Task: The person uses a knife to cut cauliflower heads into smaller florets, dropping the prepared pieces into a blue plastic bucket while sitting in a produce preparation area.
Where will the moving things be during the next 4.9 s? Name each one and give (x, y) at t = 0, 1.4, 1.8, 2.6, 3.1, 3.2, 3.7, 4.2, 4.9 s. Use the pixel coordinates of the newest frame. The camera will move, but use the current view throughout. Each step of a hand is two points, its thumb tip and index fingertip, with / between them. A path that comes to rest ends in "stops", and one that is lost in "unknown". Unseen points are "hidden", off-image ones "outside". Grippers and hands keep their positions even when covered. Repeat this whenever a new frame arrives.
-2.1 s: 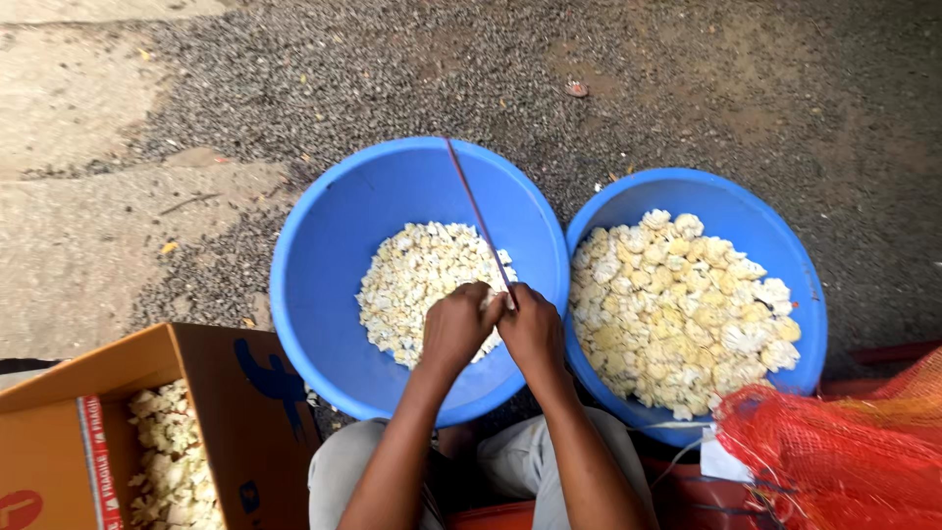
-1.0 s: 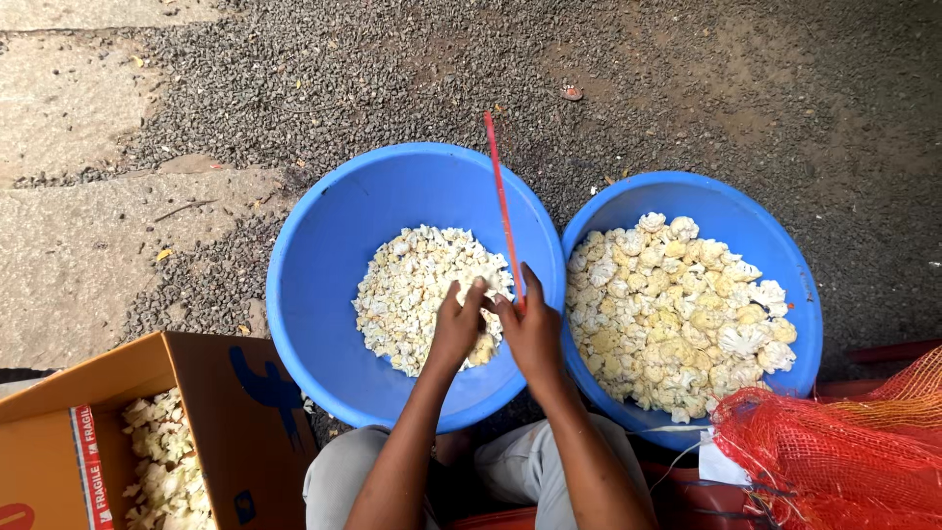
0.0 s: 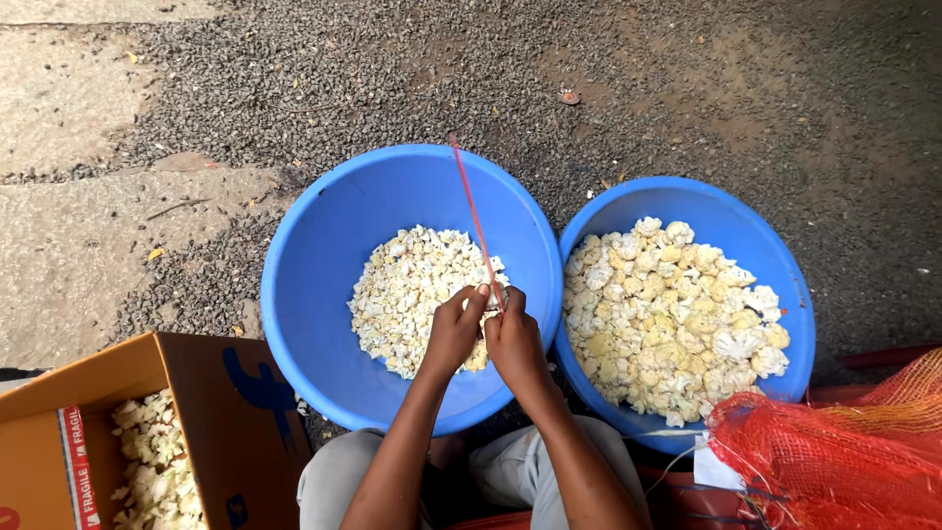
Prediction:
long red-bladed knife with wooden handle: (490, 272) (521, 268) (479, 276) (483, 271) (472, 289) (468, 283) (499, 284) (486, 291) (473, 282)
white cauliflower piece: (490, 300) (473, 299) (485, 319) (488, 311) (459, 320) (460, 315) (463, 305) stops
left hand: (484, 290)/(491, 307) (470, 284)/(484, 302) (489, 302)/(496, 312) (481, 292)/(489, 308) (396, 281)/(448, 288) (419, 279)/(461, 288) (438, 280)/(467, 284) (444, 282)/(480, 284) (435, 280)/(473, 279)
right hand: (496, 318)/(508, 291) (522, 321)/(531, 277) (499, 323)/(501, 299) (496, 315)/(499, 296) (458, 341)/(474, 331) (462, 328)/(474, 315) (498, 308)/(490, 304) (462, 317)/(489, 305) (500, 310)/(487, 334)

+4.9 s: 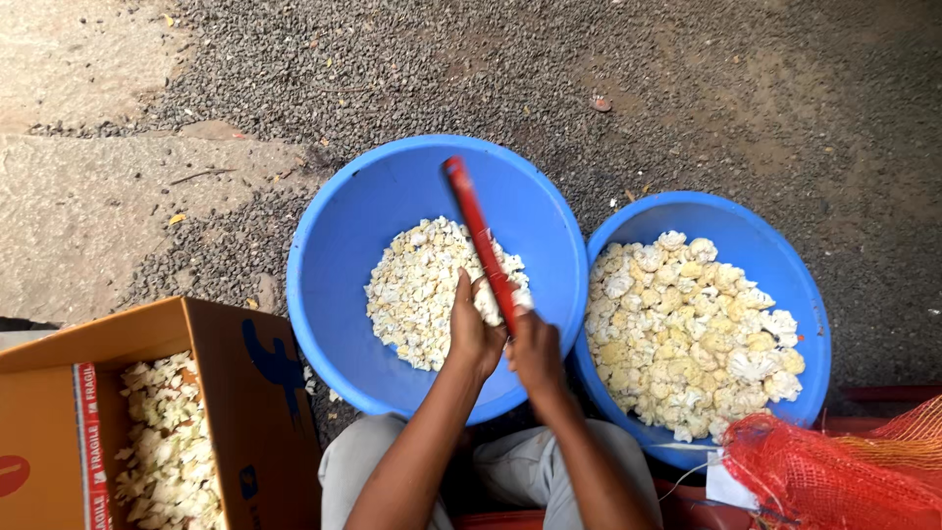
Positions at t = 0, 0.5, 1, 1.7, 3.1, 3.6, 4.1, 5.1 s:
long red-bladed knife with wooden handle: (497, 280) (212, 483) (495, 280) (486, 286) (544, 288) (590, 256) (594, 276) (543, 304)
white cauliflower piece: (490, 303) (491, 281) (497, 288) (491, 303) (482, 294) hidden hidden hidden
left hand: (461, 275)/(499, 277) (469, 261)/(494, 255) (475, 259)/(477, 243) (485, 285)/(484, 275) (460, 273)/(483, 287) (561, 317)/(572, 330) (599, 321)/(596, 318) (540, 357)/(547, 348)
right hand: (524, 310)/(508, 333) (343, 500)/(328, 496) (503, 325)/(520, 289) (511, 324)/(522, 285) (529, 295)/(530, 312) (584, 281)/(579, 283) (606, 351)/(610, 340) (580, 364)/(606, 331)

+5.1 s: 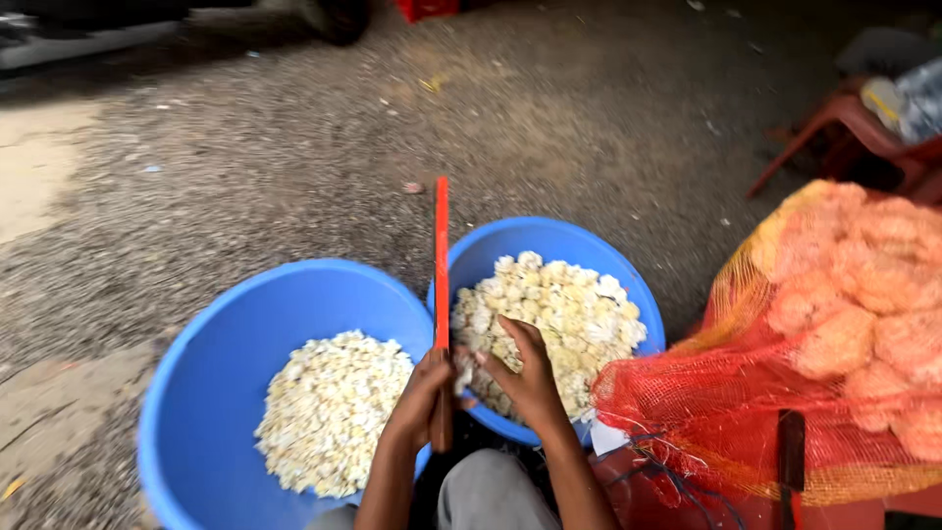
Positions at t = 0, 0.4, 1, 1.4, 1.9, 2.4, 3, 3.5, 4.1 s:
long red-bladed knife with wooden handle: (442, 317) (425, 312) (399, 330) (389, 355) (404, 337) (184, 521) (364, 347) (383, 360) (430, 324)
white cauliflower piece: (464, 371) (406, 407) (381, 357) (374, 362) (380, 365) (380, 358) (381, 358) (384, 362) (398, 351)
left hand: (449, 365)/(460, 355) (377, 384)/(408, 376) (352, 343)/(387, 341) (342, 346)/(378, 340) (349, 343)/(381, 344) (334, 342)/(374, 335) (353, 330)/(379, 340) (350, 329)/(384, 342) (378, 345)/(382, 342)
right hand: (477, 358)/(494, 322) (425, 351)/(415, 353) (372, 374)/(417, 357) (371, 376)/(399, 369) (419, 362)/(430, 360) outside (393, 388)/(402, 338) (408, 373)/(402, 331) (423, 352)/(424, 329)

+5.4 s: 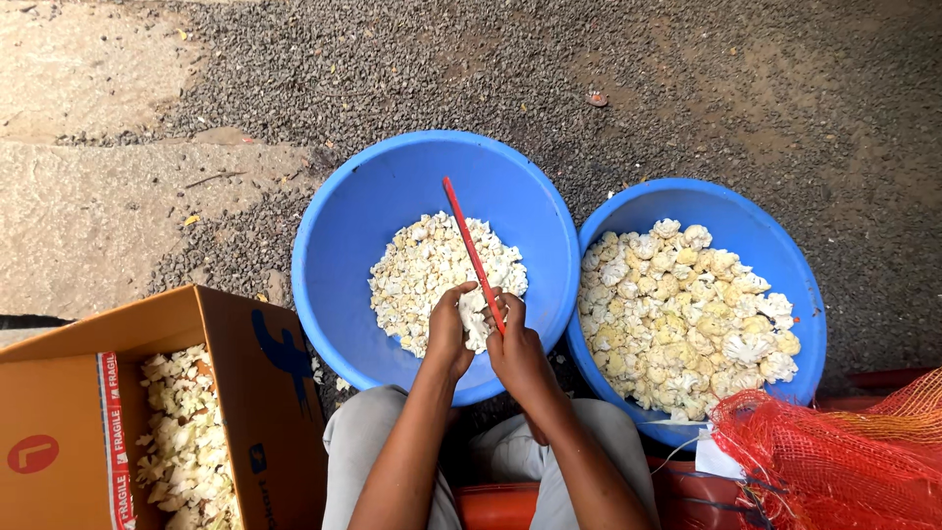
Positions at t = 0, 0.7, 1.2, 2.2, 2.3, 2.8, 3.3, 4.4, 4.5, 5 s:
long red-bladed knife with wooden handle: (492, 303) (476, 311) (499, 293) (476, 305) (481, 306) (465, 310) (471, 309) (643, 307) (644, 303) (648, 286)
white cauliflower piece: (474, 312) (479, 305) (475, 303) (473, 289) (462, 302) (463, 304) hidden hidden hidden hidden
left hand: (459, 290)/(477, 284) (471, 283)/(485, 290) (473, 281)/(457, 269) (457, 274)/(470, 277) (455, 275)/(466, 278) (447, 277)/(465, 276) (443, 279)/(462, 288) (654, 343)/(650, 345) (648, 348)/(645, 347) (650, 327)/(661, 316)
right hand: (494, 331)/(505, 295) (494, 339)/(502, 309) (482, 324)/(488, 308) (493, 326)/(500, 326) (498, 323)/(504, 321) (475, 340)/(479, 341) (489, 333)/(494, 327) (638, 360)/(667, 337) (641, 365)/(657, 340) (641, 369)/(676, 343)

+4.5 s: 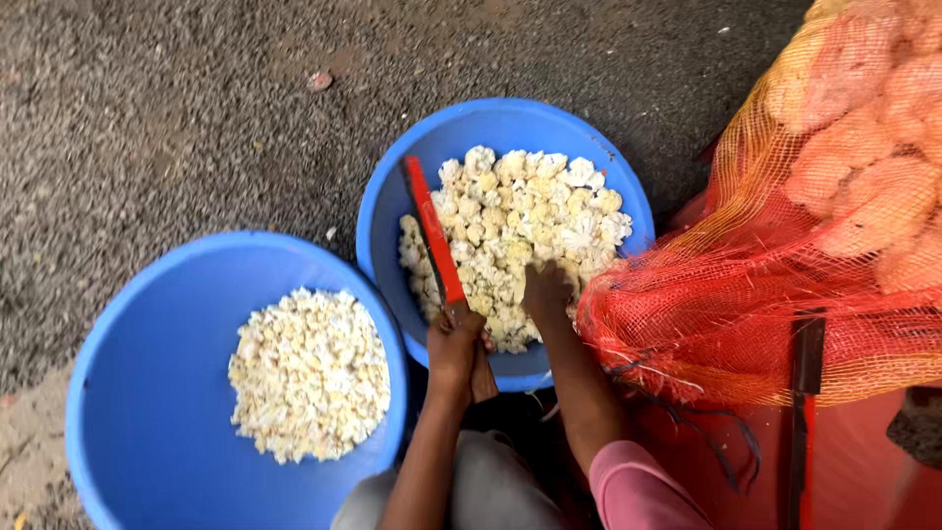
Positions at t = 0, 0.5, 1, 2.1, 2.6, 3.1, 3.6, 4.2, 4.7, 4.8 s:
long red-bladed knife with wooden handle: (447, 280) (419, 278) (388, 360) (311, 381) (326, 405) (318, 384) (308, 403) (286, 401) (264, 400) (322, 366)
white cauliflower piece: (548, 272) (480, 332) hidden (309, 412) (321, 412) (321, 405) (311, 427) (297, 391) (271, 383) (267, 391)
left hand: (478, 319)/(475, 320) (445, 318)/(458, 291) (410, 414)/(419, 390) (276, 396)/(308, 378) (268, 401)/(318, 380) (250, 393)/(327, 384) (241, 405)/(315, 400) (264, 370)/(283, 360) (233, 370)/(257, 352) (224, 381)/(250, 358)
right hand: (529, 296)/(529, 264) (474, 352)/(491, 305) (372, 376)/(390, 337) (309, 434)/(343, 403) (314, 438)/(353, 422) (319, 411)/(343, 423) (318, 413)/(343, 441) (265, 488)/(300, 509) (329, 408)/(325, 384) (343, 409)/(338, 378)

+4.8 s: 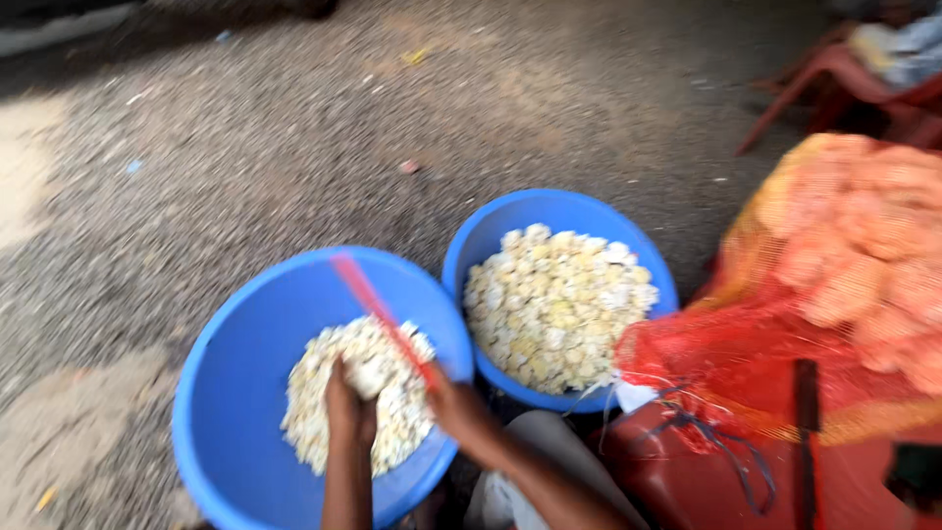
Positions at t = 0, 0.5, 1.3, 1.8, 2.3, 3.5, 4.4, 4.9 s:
long red-bladed knife with wooden handle: (415, 359) (369, 387) (368, 396) (412, 342) (416, 354) (410, 347) (396, 357) (386, 355)
white cauliflower piece: (364, 377) (372, 390) (366, 387) (395, 381) (388, 375) (398, 375) (395, 385) (393, 382)
left hand: (337, 360)/(355, 349) (334, 358)/(365, 367) (325, 368)/(364, 376) (385, 373)/(396, 363) (370, 367)/(391, 377) (390, 373)/(402, 372) (404, 386)/(400, 373) (391, 368)/(399, 369)
right hand: (426, 395)/(424, 372) (402, 422)/(400, 378) (405, 411)/(389, 367) (407, 376)/(414, 365) (411, 383)/(410, 372) (420, 380)/(421, 365) (416, 390)/(418, 368) (412, 396)/(408, 359)

